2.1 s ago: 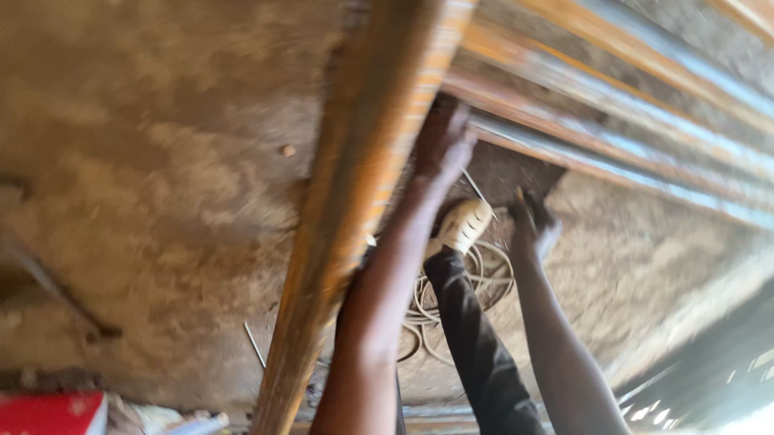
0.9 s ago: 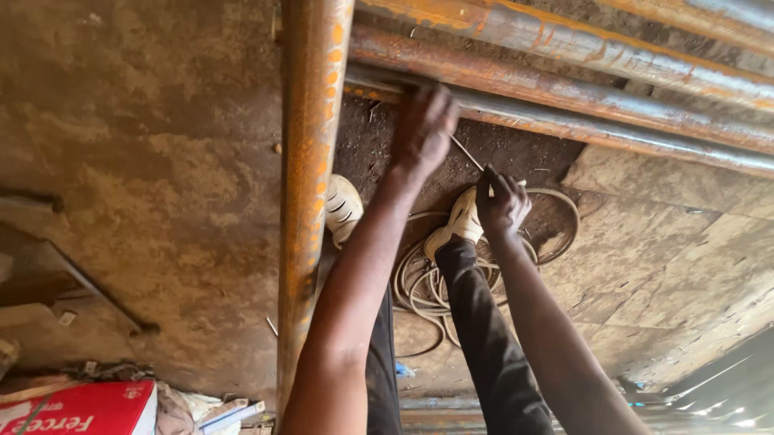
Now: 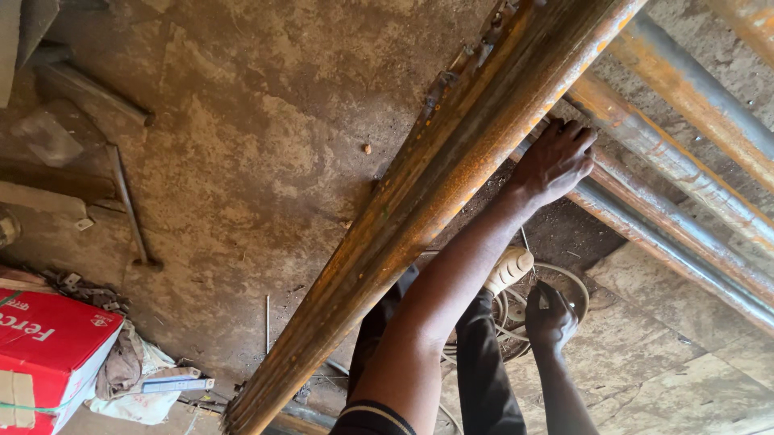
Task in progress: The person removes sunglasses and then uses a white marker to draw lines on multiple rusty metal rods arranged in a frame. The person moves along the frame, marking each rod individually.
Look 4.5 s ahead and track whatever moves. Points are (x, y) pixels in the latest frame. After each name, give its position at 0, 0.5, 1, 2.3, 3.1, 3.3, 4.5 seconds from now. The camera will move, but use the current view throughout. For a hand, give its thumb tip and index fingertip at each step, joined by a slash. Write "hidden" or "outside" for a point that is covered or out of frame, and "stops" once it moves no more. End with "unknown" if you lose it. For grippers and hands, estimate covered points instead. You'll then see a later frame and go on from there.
thin metal measuring rod: (566, 145) (563, 141) (559, 142) (623, 138) (622, 126) (597, 115) (667, 95)
white chalk marker: (554, 302) (560, 306) (633, 247) (599, 292) (659, 234) (677, 218) (633, 285)
left hand: (572, 160)/(569, 152) (581, 155)/(575, 144) (567, 144)/(567, 140) (643, 171)/(640, 160) (629, 131)/(628, 111) (602, 120)/(599, 118) (679, 122)/(684, 108)
right hand: (538, 287)/(540, 280) (545, 289)/(547, 284) (625, 230)/(636, 228) (581, 269)/(586, 265) (620, 247)/(629, 245) (673, 196)/(684, 193) (624, 258)/(627, 258)

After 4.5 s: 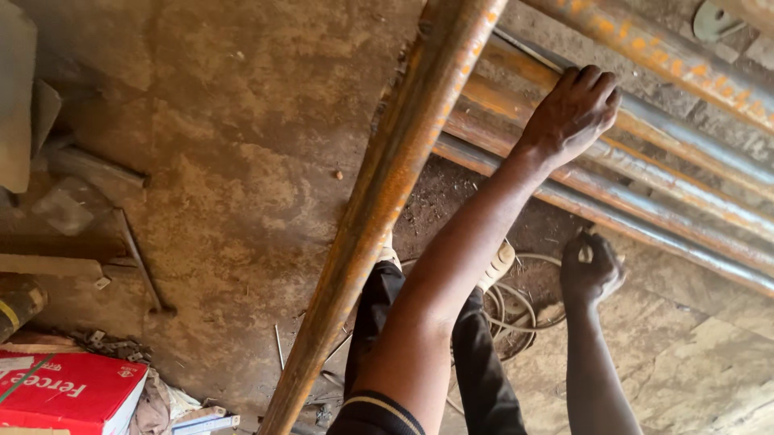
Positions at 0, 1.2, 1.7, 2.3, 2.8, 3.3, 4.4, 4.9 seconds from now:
thin metal measuring rod: (580, 82) (579, 73) (552, 70) (573, 87) (615, 24) (604, 24) (602, 37) (622, 52)
white chalk marker: (595, 255) hidden (677, 136) (657, 198) (637, 255) hidden (694, 183) (662, 229)
left hand: (596, 103)/(597, 90) (582, 81)/(577, 83) (553, 76)/(550, 79) (604, 96)/(604, 89) (618, 37)/(624, 24) (614, 31)/(615, 29) (644, 41)/(654, 26) (627, 68)/(625, 68)
right hand: (582, 232)/(585, 231) (611, 215)/(613, 217) (658, 130)/(664, 122) (645, 180)/(646, 177) (628, 235)/(627, 234) (661, 170)/(669, 168) (684, 154)/(685, 151) (653, 201)/(656, 198)

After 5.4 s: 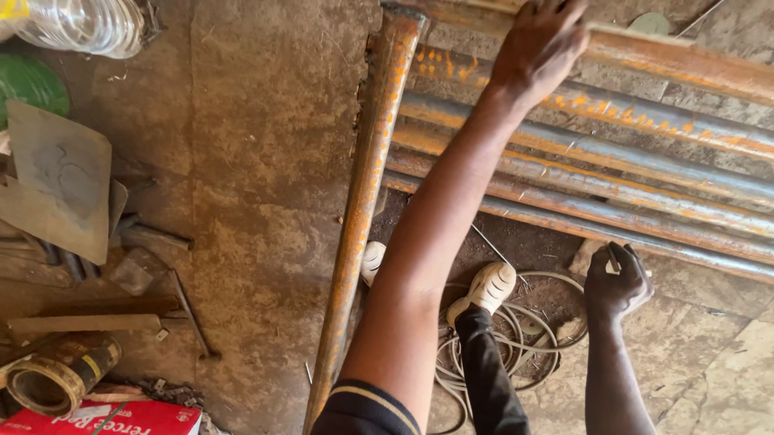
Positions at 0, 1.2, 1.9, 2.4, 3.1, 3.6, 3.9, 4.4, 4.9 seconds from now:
thin metal measuring rod: (568, 22) (528, 18) (528, 21) (531, 237) outside outside outside outside outside
white chalk marker: (624, 269) (702, 75) (653, 119) (667, 255) outside outside outside outside outside
left hand: (576, 30)/(583, 7) (532, 2)/(539, 2) (529, 7)/outside (530, 263)/(529, 253) outside outside outside outside outside
right hand: (614, 249)/(613, 246) (685, 67)/(685, 56) (644, 97)/(637, 107) (565, 326)/(570, 329) outside outside outside outside outside

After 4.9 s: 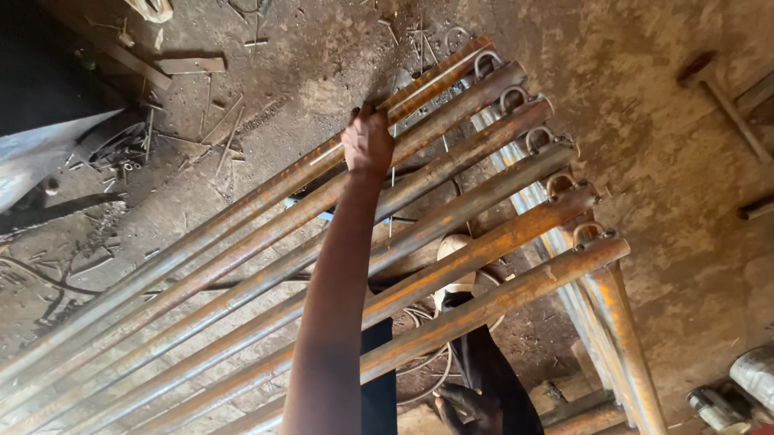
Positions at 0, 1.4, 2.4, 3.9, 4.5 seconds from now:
thin metal measuring rod: (387, 110) (430, 95) (443, 122) (444, 122) (464, 152)
white chalk marker: (440, 396) (340, 156) hidden (355, 185) (362, 204)
left hand: (384, 133)/(385, 114) (429, 100)/(427, 90) (443, 136)/(442, 139) (444, 140)/(446, 132) (464, 163)/(464, 160)
right hand: (443, 399)/(445, 390) (331, 167)/(330, 166) (325, 234)/(322, 227) (345, 194)/(343, 191) (346, 250)/(342, 242)

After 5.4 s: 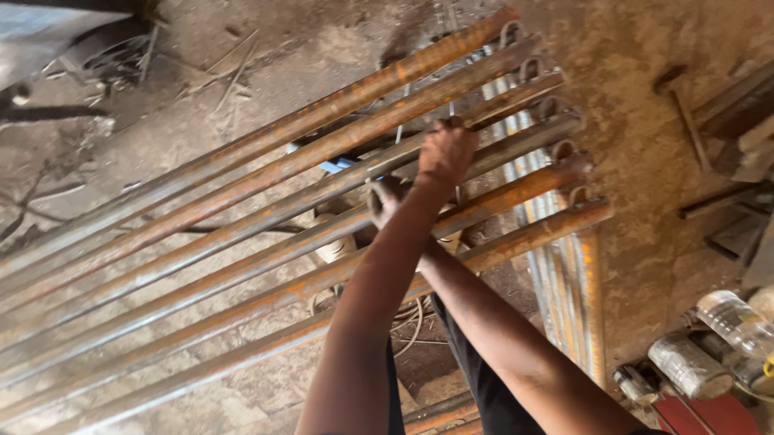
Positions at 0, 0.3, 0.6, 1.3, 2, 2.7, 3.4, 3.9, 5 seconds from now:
thin metal measuring rod: (466, 127) (475, 117) (477, 118) (475, 163) (476, 162) (493, 149) (485, 203) (476, 205) (509, 231)
white chalk marker: (380, 182) (389, 171) (388, 171) (393, 220) (400, 211) (406, 203) (405, 253) hidden hidden
left hand: (460, 145)/(457, 139) (468, 142)/(469, 135) (465, 145)/(477, 129) (473, 179)/(472, 176) (478, 184)/(471, 185) (474, 178)/(496, 159) (489, 213)/(490, 222) (477, 224)/(484, 213) (506, 243)/(504, 238)
right hand: (374, 192)/(372, 181) (377, 180)/(374, 173) (376, 181)/(374, 173) (379, 232)/(380, 222) (387, 225)/(386, 218) (392, 217)/(393, 214) (384, 263)/(386, 259) (395, 261)/(395, 255) (409, 284)/(409, 276)

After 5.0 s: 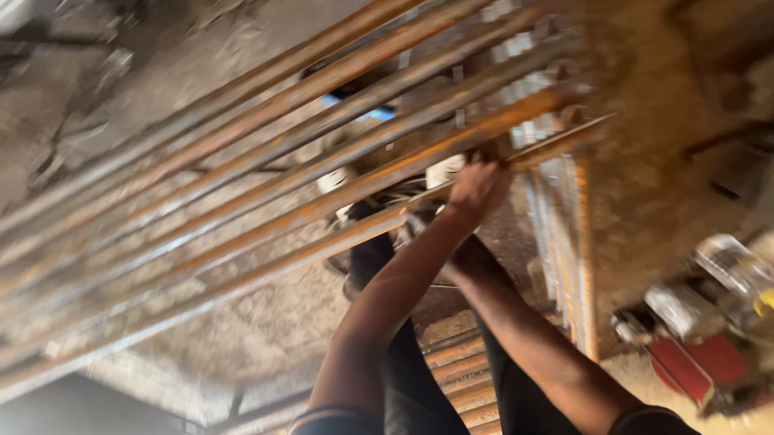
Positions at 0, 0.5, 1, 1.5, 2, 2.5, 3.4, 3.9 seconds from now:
thin metal measuring rod: (508, 161) (504, 168) (495, 171) (506, 164) (500, 171) (293, 333) (178, 350) (441, 314)
white chalk marker: hidden (428, 221) (430, 215) (431, 209) (367, 199) (265, 182) (209, 327) hidden
left hand: (504, 173)/(503, 168) (489, 194)/(483, 191) (489, 200)/(488, 183) (492, 192)/(499, 184) (493, 202)/(492, 187) (304, 344)/(293, 338) (191, 371)/(189, 358) (311, 417)/(286, 398)
right hand: (411, 212)/(411, 205) (419, 225)/(420, 216) (418, 225)/(417, 215) (417, 222)/(415, 211) (442, 244)/(443, 219) (265, 178)/(253, 172) (195, 323)/(209, 313) (451, 329)/(458, 325)

